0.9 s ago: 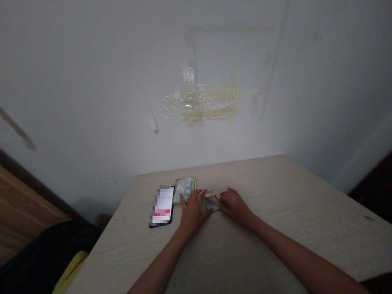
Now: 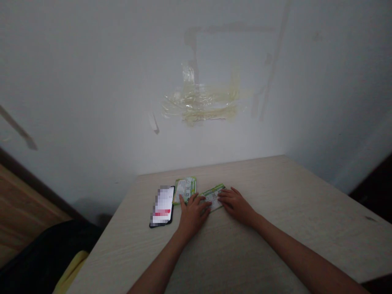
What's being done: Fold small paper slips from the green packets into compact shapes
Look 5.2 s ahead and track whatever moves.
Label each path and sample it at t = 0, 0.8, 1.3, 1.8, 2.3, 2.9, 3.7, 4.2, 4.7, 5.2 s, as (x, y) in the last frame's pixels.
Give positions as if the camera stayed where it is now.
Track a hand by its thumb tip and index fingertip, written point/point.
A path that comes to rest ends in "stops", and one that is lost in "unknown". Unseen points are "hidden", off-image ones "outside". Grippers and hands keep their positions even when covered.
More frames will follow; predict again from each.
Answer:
left hand: (209, 210)/(212, 204) (211, 212)/(213, 205) (208, 207)/(211, 200) (207, 206)/(210, 199) (213, 210)/(216, 207) (210, 208)/(214, 203) (215, 216)/(219, 209) (213, 216)/(219, 210) (212, 214)/(216, 208) (212, 213)/(216, 207)
right hand: (225, 204)/(217, 202) (223, 209)/(219, 205) (225, 205)/(221, 202) (225, 201)/(222, 196) (225, 200)/(222, 193) (223, 204)/(219, 203) (223, 202)/(219, 193) (223, 203)/(219, 200) stops

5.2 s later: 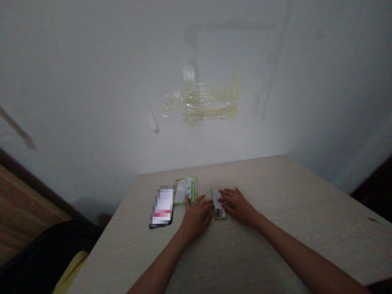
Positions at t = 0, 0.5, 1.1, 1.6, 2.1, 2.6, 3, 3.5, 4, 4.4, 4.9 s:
left hand: (212, 213)/(216, 208) (212, 213)/(216, 206) (212, 212)/(216, 206) (211, 211)/(216, 206) (211, 212)/(215, 207) (214, 208)/(215, 198) stops

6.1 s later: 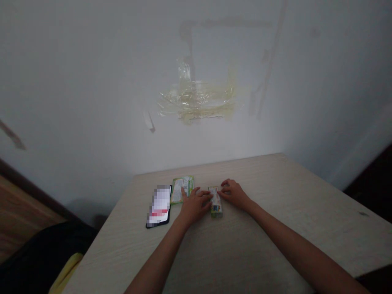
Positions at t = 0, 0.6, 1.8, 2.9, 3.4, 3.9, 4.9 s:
left hand: (211, 203)/(214, 196) (212, 205)/(213, 196) (213, 205)/(214, 196) (212, 205)/(214, 196) (213, 204)/(214, 196) (216, 208)/(213, 196) (219, 212)/(215, 196)
right hand: (219, 193)/(220, 195) (220, 195)/(218, 195) (224, 208)/(224, 212) (228, 221)/(225, 226) (228, 223)/(225, 226) (228, 212)/(224, 212) (225, 205)/(222, 205)

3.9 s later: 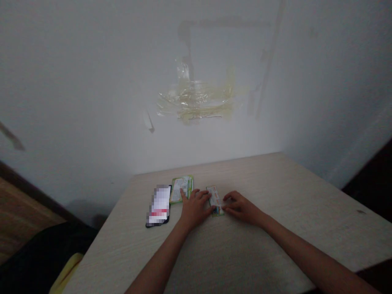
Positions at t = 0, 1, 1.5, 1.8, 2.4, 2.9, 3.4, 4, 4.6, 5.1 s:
right hand: (227, 211)/(223, 211) (224, 204)/(222, 204) (221, 195)/(219, 195) (218, 191)/(217, 190) (217, 187)/(216, 185) (217, 189)/(216, 191) (218, 195)/(221, 200) (223, 204)/(223, 208) (228, 216)/(228, 222) (229, 217)/(231, 224)

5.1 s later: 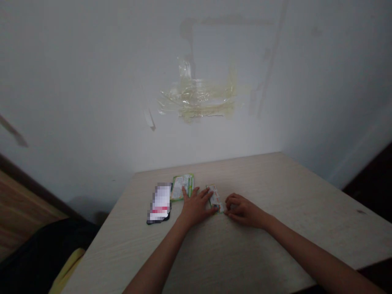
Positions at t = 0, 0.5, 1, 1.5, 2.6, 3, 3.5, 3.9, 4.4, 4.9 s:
right hand: (229, 215)/(231, 222) (229, 214)/(227, 215) (228, 211)/(225, 211) (226, 207)/(224, 207) (219, 190)/(218, 189) (217, 185)/(216, 184) (217, 186)/(216, 185) (217, 189)/(216, 190) (219, 196)/(219, 199) (223, 206)/(222, 210)

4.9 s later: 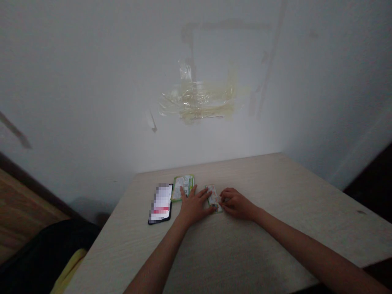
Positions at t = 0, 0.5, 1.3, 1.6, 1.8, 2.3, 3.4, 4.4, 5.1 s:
green and white printed paper slip: (213, 198) (213, 198) (212, 198) (211, 197) (211, 196) (212, 195) (212, 196) (216, 191) (218, 193)
left hand: (216, 208)/(214, 192) (216, 207)/(213, 192) (214, 206)/(212, 191) (214, 205)/(211, 191) (213, 204)/(210, 191) (215, 207)/(214, 201) (216, 208)/(214, 197) stops
right hand: (223, 206)/(222, 211) (225, 212)/(226, 218) (226, 210)/(228, 214) (223, 209)/(217, 203) (223, 209)/(218, 205) (224, 206)/(221, 203) (222, 203)/(222, 205) (226, 202)/(222, 195) (234, 198)/(223, 194)

